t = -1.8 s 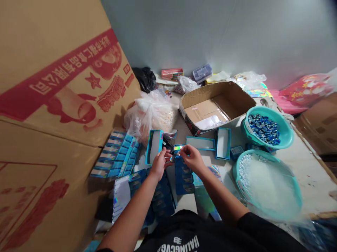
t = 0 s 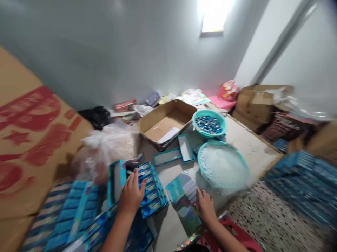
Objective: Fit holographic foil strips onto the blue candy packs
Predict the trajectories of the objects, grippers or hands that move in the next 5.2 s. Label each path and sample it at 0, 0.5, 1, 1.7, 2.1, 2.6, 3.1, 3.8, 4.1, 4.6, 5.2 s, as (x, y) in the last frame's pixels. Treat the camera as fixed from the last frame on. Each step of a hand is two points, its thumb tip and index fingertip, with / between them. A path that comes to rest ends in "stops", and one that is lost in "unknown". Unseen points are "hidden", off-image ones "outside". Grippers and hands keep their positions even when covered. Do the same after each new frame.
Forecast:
holographic foil strip sheet: (184, 198) outside hidden hidden outside (190, 190) (171, 195) stops
holographic foil strip: hidden hidden hidden hidden hidden (102, 203) (125, 199) (131, 204) (135, 195) (138, 186) (143, 184)

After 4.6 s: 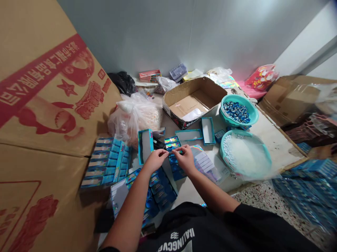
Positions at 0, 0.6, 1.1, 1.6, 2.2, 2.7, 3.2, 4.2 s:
holographic foil strip sheet: (203, 167) (203, 167) (203, 167) (199, 169) outside hidden hidden (215, 174)
left hand: (170, 152)/(169, 154) (170, 151)/(162, 156) (169, 155)/(164, 159) (166, 154)/(162, 159) (257, 219)/(284, 233) unknown
right hand: (173, 150)/(174, 152) (176, 151)/(178, 147) (198, 152)/(197, 148) (207, 170)/(209, 167) outside/(293, 243) unknown

